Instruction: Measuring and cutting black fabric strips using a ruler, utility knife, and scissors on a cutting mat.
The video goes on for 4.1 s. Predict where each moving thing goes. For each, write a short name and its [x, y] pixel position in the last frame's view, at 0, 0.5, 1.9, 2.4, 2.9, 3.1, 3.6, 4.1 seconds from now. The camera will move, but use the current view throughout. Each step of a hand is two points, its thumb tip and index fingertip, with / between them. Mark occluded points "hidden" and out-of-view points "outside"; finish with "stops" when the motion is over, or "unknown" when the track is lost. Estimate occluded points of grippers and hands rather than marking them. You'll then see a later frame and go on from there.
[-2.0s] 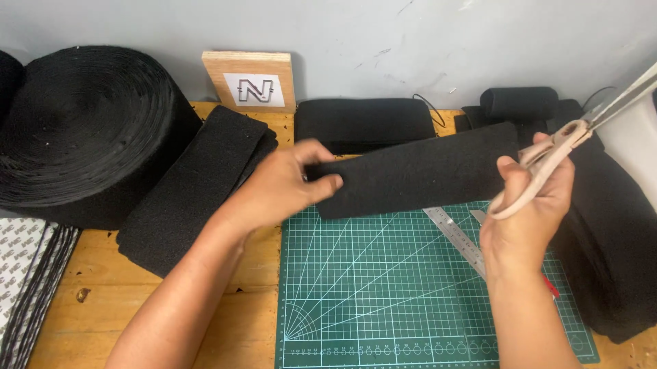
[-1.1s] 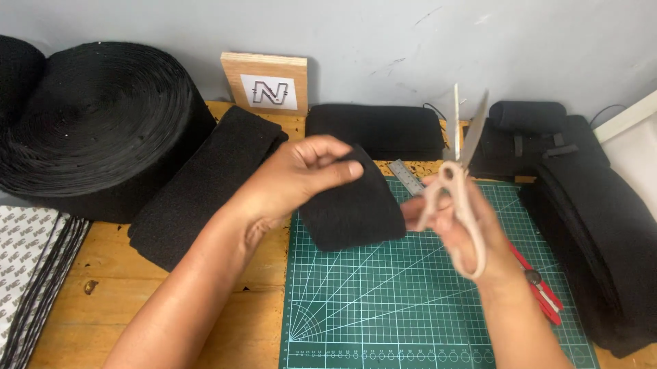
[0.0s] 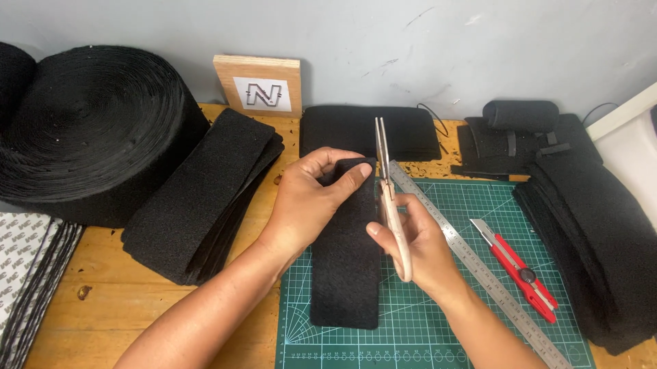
black fabric strip: [346, 244] [347, 248] [349, 255] [348, 256] [346, 257] [345, 258] [339, 262] [333, 264]
scissors with pale pink handles: [388, 192] [390, 195] [392, 198] [392, 197] [393, 198] [395, 199] [397, 202] [398, 206]
left hand: [366, 168]/[362, 158] [371, 172]/[368, 167] [376, 181]/[375, 174] [377, 180]/[376, 172] [379, 182]/[378, 174] [381, 184]/[379, 175] [381, 189]/[379, 179] [377, 192]/[378, 182]
right hand: [369, 230]/[378, 207] [376, 234]/[379, 200] [378, 236]/[378, 203] [381, 234]/[381, 205] [383, 235]/[382, 203] [385, 238]/[383, 205] [386, 244]/[385, 207] [393, 249]/[390, 209]

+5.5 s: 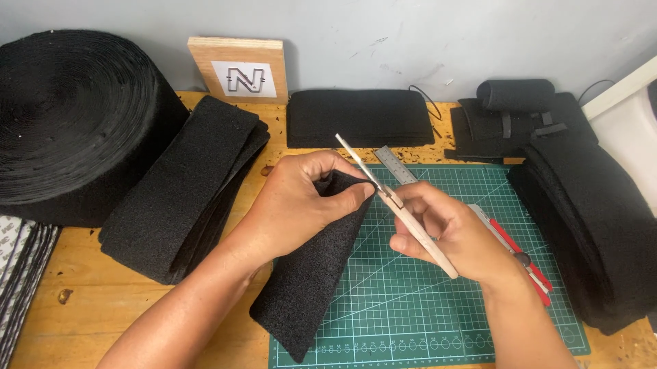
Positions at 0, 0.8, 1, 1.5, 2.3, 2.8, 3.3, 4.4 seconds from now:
black fabric strip: [315, 263] [347, 243] [336, 246] [318, 247] [311, 254] [312, 253] [312, 254] [413, 301]
scissors with pale pink handles: [390, 199] [416, 171] [414, 170] [394, 190] [389, 196] [388, 196] [394, 178] [438, 148]
left hand: [366, 187]/[368, 173] [369, 173]/[374, 154] [366, 171]/[370, 154] [363, 172]/[364, 168] [367, 180]/[369, 177] [367, 181]/[368, 178] [367, 180]/[370, 178] [376, 263]/[365, 215]
right hand: [388, 242]/[387, 204] [388, 217]/[398, 173] [393, 217]/[395, 174] [388, 235]/[384, 194] [386, 241]/[382, 198] [386, 242]/[381, 199] [389, 227]/[388, 193] [404, 179]/[427, 155]

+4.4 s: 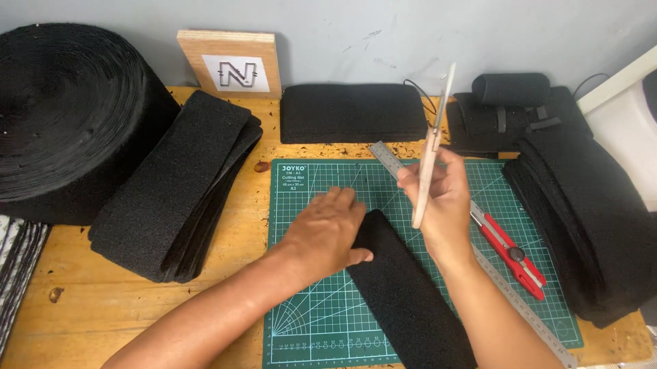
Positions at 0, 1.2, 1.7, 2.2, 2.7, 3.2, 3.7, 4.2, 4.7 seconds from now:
black fabric strip: [407, 295] [339, 236] [334, 232] [318, 234] [321, 232] [324, 235] stops
scissors with pale pink handles: [432, 141] [452, 141] [422, 162] [390, 178] [385, 187] stops
left hand: [370, 258]/[359, 210] [363, 165]/[369, 159] [359, 161]/[360, 151] [353, 157]/[354, 151] [358, 162]/[360, 157] [363, 168]/[361, 165] stops
right hand: [397, 173]/[421, 149] [401, 181]/[433, 154] [380, 202]/[400, 167] [369, 223]/[373, 180] [369, 235]/[370, 186] [366, 238]/[367, 188] [368, 236]/[366, 188] [371, 236]/[369, 191] [372, 229]/[369, 189]

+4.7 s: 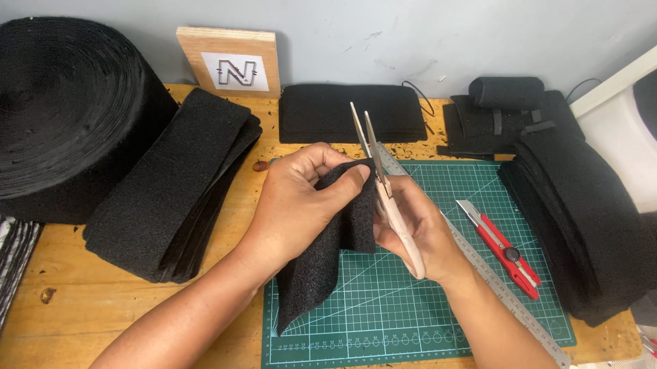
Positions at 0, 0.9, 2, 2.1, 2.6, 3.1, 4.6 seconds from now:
black fabric strip: [328, 236] [319, 241] [316, 246] [316, 246] [315, 247] stops
left hand: [364, 171]/[361, 170] [363, 177]/[361, 176] [364, 181]/[352, 191] [364, 181]/[351, 191] [366, 182]/[354, 190] [364, 179]/[365, 180] [363, 183]/[368, 186]
right hand: [372, 231]/[370, 191] [369, 235]/[369, 192] [378, 244]/[373, 202] [379, 244]/[373, 202] [377, 237]/[376, 198] [382, 243]/[377, 195] [377, 238]/[375, 199]

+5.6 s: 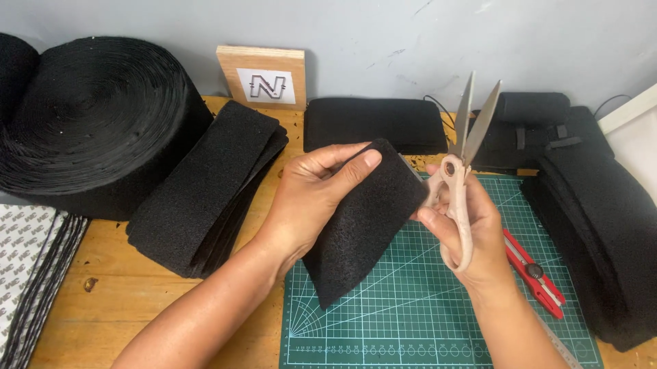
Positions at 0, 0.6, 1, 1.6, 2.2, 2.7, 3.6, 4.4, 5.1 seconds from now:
black fabric strip: [361, 220] [382, 227] [388, 226] [396, 234] [395, 236] [366, 235] [331, 178] [345, 179] [377, 203]
scissors with pale pink handles: [458, 167] [517, 157] [524, 159] [523, 168] [528, 162] [485, 161] [407, 203] [438, 269] [438, 269]
left hand: [375, 160]/[378, 148] [382, 172]/[386, 157] [378, 168]/[384, 159] [389, 177]/[393, 163] [388, 175]/[395, 160] [375, 168]/[378, 156] [312, 118]/[315, 113] [327, 123]/[330, 115] [351, 185]/[353, 165]
right hand: [423, 214]/[438, 166] [451, 193]/[489, 157] [449, 192]/[482, 157] [449, 191]/[493, 155] [456, 187]/[497, 156] [432, 192]/[463, 159] [410, 237]/[422, 208] [371, 233]/[405, 172] [398, 200]/[396, 193]

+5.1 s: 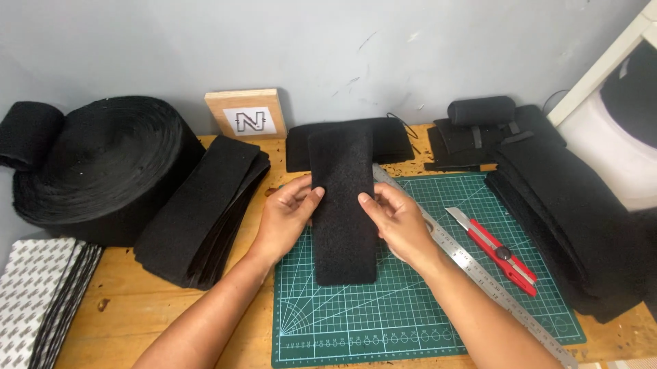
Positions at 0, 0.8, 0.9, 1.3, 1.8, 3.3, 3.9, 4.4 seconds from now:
black fabric strip: [343, 205] [350, 214] [350, 212] [349, 209] [359, 214] [320, 250] [282, 241] [281, 242]
scissors with pale pink handles: [389, 248] [389, 248] [389, 248] [389, 248] [389, 248] [389, 248] [358, 213] [355, 213]
left hand: [320, 193]/[321, 176] [324, 200]/[326, 182] [325, 201]/[327, 184] [337, 212]/[341, 196] [344, 226]/[349, 216] [318, 188]/[312, 186] [286, 177]/[276, 175] [288, 177]/[277, 177]
right hand: [358, 199]/[357, 193] [368, 193]/[368, 185] [369, 191]/[370, 183] [369, 188]/[370, 181] [385, 182]/[387, 173] [347, 216]/[346, 212] [388, 239]/[382, 210] [383, 239]/[374, 211]

